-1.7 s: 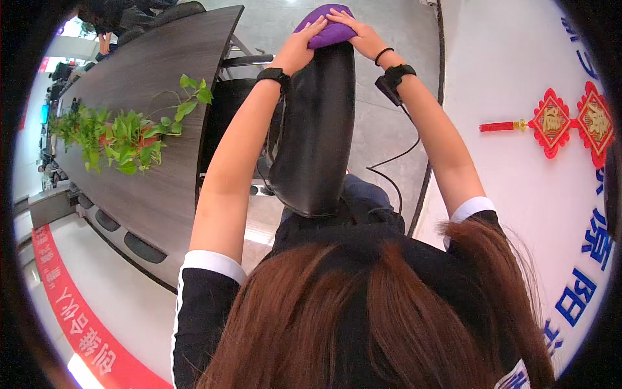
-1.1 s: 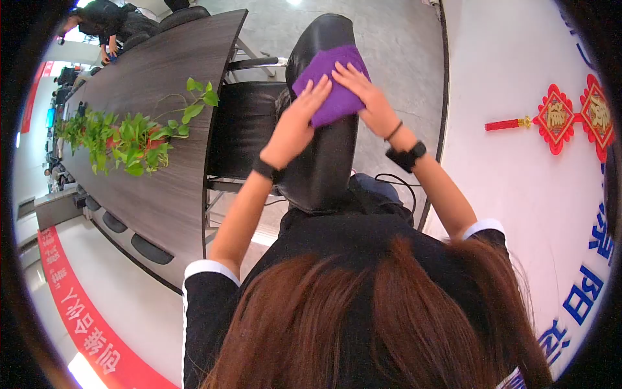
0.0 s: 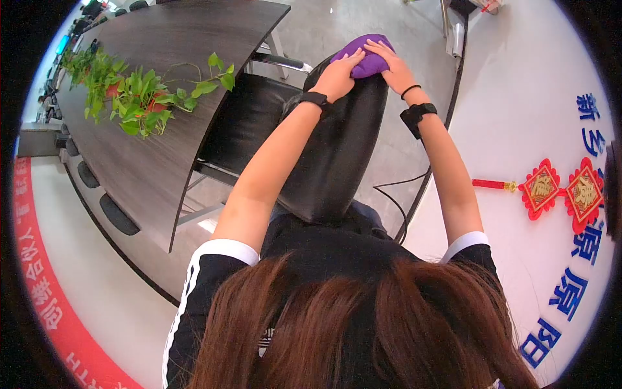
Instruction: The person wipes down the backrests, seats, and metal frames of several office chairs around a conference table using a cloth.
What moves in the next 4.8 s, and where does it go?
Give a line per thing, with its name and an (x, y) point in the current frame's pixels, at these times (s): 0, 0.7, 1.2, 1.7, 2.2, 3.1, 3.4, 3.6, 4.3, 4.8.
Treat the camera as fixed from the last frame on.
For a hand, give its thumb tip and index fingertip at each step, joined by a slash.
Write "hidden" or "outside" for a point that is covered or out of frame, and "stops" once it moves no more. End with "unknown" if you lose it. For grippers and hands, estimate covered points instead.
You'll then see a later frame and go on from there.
purple cloth: (364, 55) (317, 129) (301, 155) (299, 150) (299, 155) (281, 155) (277, 159) (275, 165) (264, 204) (280, 202)
left hand: (348, 73)/(365, 52) (298, 165)/(314, 139) (283, 186)/(301, 159) (287, 180)/(300, 153) (282, 180)/(294, 159) (273, 163)/(276, 161) (270, 168)/(273, 168) (267, 183)/(271, 171) (263, 231)/(268, 213) (276, 235)/(278, 208)
right hand: (384, 68)/(367, 47) (336, 144)/(319, 131) (319, 169)/(301, 156) (313, 152)/(300, 150) (313, 158)/(301, 159) (288, 157)/(284, 157) (290, 160)/(283, 162) (285, 168)/(277, 169) (276, 207)/(271, 209) (299, 203)/(279, 206)

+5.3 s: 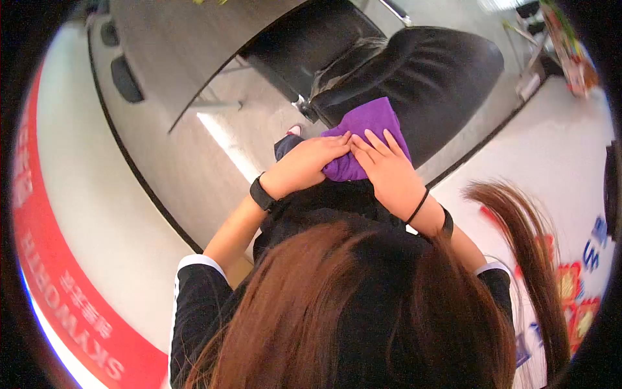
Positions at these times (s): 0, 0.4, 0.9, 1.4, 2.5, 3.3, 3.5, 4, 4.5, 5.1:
purple cloth: (365, 139) (320, 132) (298, 84) (300, 103) (300, 118) (231, 149) (186, 127) (164, 107) (161, 86) (163, 84)
left hand: (321, 168)/(353, 144) (282, 140)/(311, 136) (268, 91)/(294, 83) (281, 110)/(304, 104) (292, 133)/(307, 121) (219, 154)/(228, 143) (178, 137)/(180, 121) (173, 135)/(160, 115) (170, 106)/(156, 91) (169, 110)/(160, 94)
right hand: (373, 170)/(355, 143) (311, 149)/(312, 137) (293, 102)/(301, 82) (299, 121)/(309, 103) (311, 132)/(313, 117) (246, 152)/(242, 146) (202, 126)/(195, 118) (180, 117)/(162, 108) (175, 97)/(157, 85) (170, 94)/(160, 88)

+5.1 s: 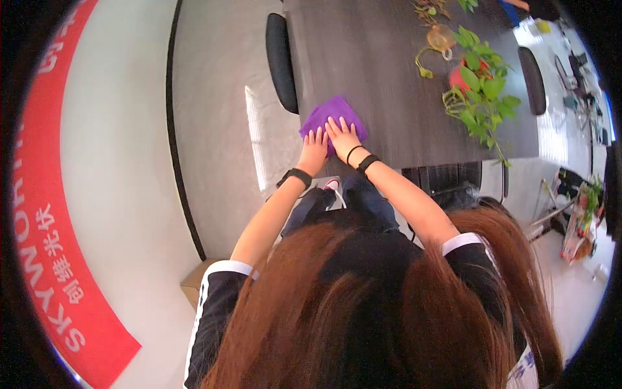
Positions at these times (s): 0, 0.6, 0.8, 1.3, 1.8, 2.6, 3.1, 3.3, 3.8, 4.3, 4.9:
purple cloth: (333, 124) (343, 162) (333, 168) (270, 193) (242, 137) (283, 83) (301, 96) (293, 97) (261, 106) (264, 100) (282, 48)
black chair with chrome frame: (282, 64) (282, 64) (282, 64) (282, 64) (282, 64) (280, 42) (299, 59) (297, 61) (274, 64) (272, 65) (283, 66)
left hand: (324, 158)/(325, 132) (327, 186)/(334, 166) (320, 196)/(324, 178) (262, 199)/(264, 191) (200, 168)/(199, 157) (246, 59)/(257, 43) (294, 55)/(299, 54) (290, 57)/(293, 56) (259, 63)/(261, 64) (258, 58)/(266, 58) (300, 31)/(306, 28)
right hand: (336, 143)/(327, 124) (342, 184)/(339, 161) (336, 192)/(331, 168) (273, 199)/(272, 188) (240, 131)/(247, 115) (273, 82)/(289, 63) (292, 84)/(299, 76) (286, 84)/(291, 79) (254, 94)/(265, 84) (254, 91)/(268, 82) (280, 51)/(289, 41)

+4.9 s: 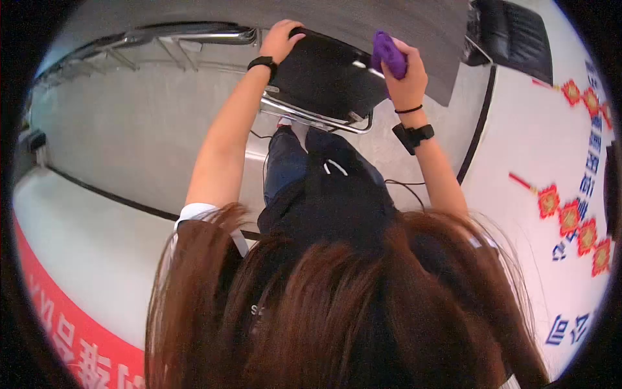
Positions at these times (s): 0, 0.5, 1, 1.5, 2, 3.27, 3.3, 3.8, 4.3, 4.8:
purple cloth: (389, 55) (333, 85) (327, 58) (314, 69) (297, 73) (270, 64) (269, 67) (292, 76) (278, 79) (284, 104)
black chair with chrome frame: (326, 76) (322, 65) (312, 73) (331, 69) stops
left hand: (302, 33)/(300, 25) (301, 31)/(301, 23) (291, 26)/(289, 16) (298, 80)/(292, 76) (284, 86)/(278, 77) (271, 77)/(264, 70) (269, 77)/(262, 70) (293, 90)/(287, 82) (271, 90)/(271, 76) (276, 113)/(271, 100)
right hand: (384, 60)/(396, 44) (321, 90)/(313, 80) (334, 66)/(326, 45) (307, 77)/(290, 66) (288, 81)/(276, 70) (272, 69)/(256, 61) (269, 70)/(254, 62) (288, 86)/(277, 75) (284, 90)/(271, 72) (284, 107)/(270, 95)

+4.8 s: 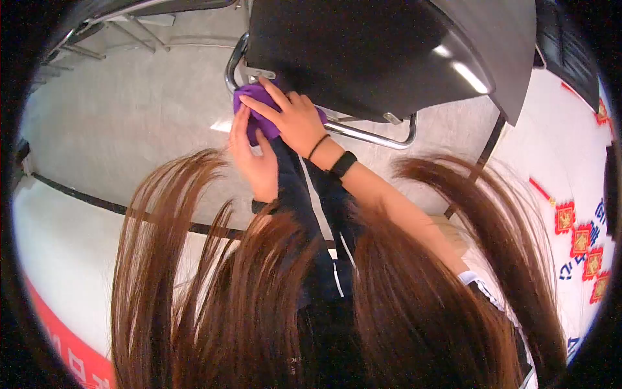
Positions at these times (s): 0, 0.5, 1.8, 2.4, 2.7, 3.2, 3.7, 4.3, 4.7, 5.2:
purple cloth: (272, 113) (386, 142) (429, 86) (404, 9) outside (413, 81) (364, 74) (438, 86) (392, 104) (405, 58)
left hand: (259, 130)/(248, 107) (371, 161)/(380, 136) (408, 104)/(420, 94) (348, 36)/(373, 17) (305, 32)/(319, 8) (389, 111)/(404, 97) (338, 107)/(352, 91) (414, 114)/(434, 111) (375, 128)/(387, 120) (374, 93)/(393, 82)
right hand: (274, 116)/(246, 97) (384, 147)/(380, 125) (402, 96)/(421, 73) (380, 3)/outside (320, 2)/outside (402, 94)/(389, 68) (355, 89)/(339, 61) (417, 95)/(428, 68) (387, 117)/(376, 94) (390, 73)/(392, 39)

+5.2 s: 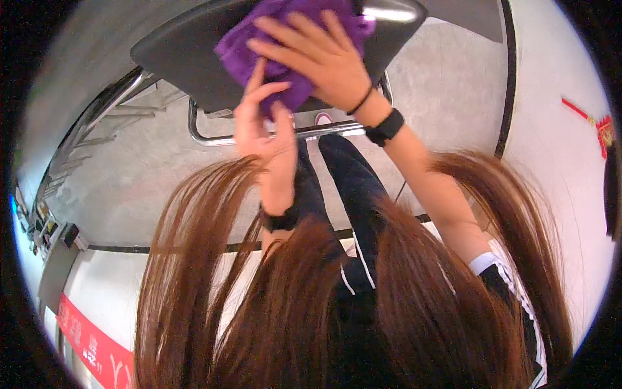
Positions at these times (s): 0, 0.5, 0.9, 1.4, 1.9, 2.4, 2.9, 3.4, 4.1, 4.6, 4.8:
purple cloth: (290, 49) (320, 87) (250, 94) (313, 8) (263, 57) (307, 189) (300, 231) (213, 224) (240, 125) (284, 197) (339, 189)
left hand: (279, 102)/(285, 83) (328, 127)/(326, 112) (259, 131)/(252, 114) (334, 79)/(338, 53) (292, 118)/(279, 100) (311, 232)/(305, 229) (295, 281)/(299, 276) (179, 253)/(168, 236) (198, 187)/(208, 151) (278, 247)/(270, 200) (310, 223)/(316, 182)
right hand: (295, 68)/(255, 46) (327, 107)/(296, 86) (266, 108)/(222, 102) (324, 31)/outside (283, 68)/(256, 9) (308, 200)/(287, 180) (306, 247)/(277, 216) (209, 215)/(190, 172) (267, 136)/(207, 97) (300, 199)/(278, 157) (334, 204)/(323, 158)

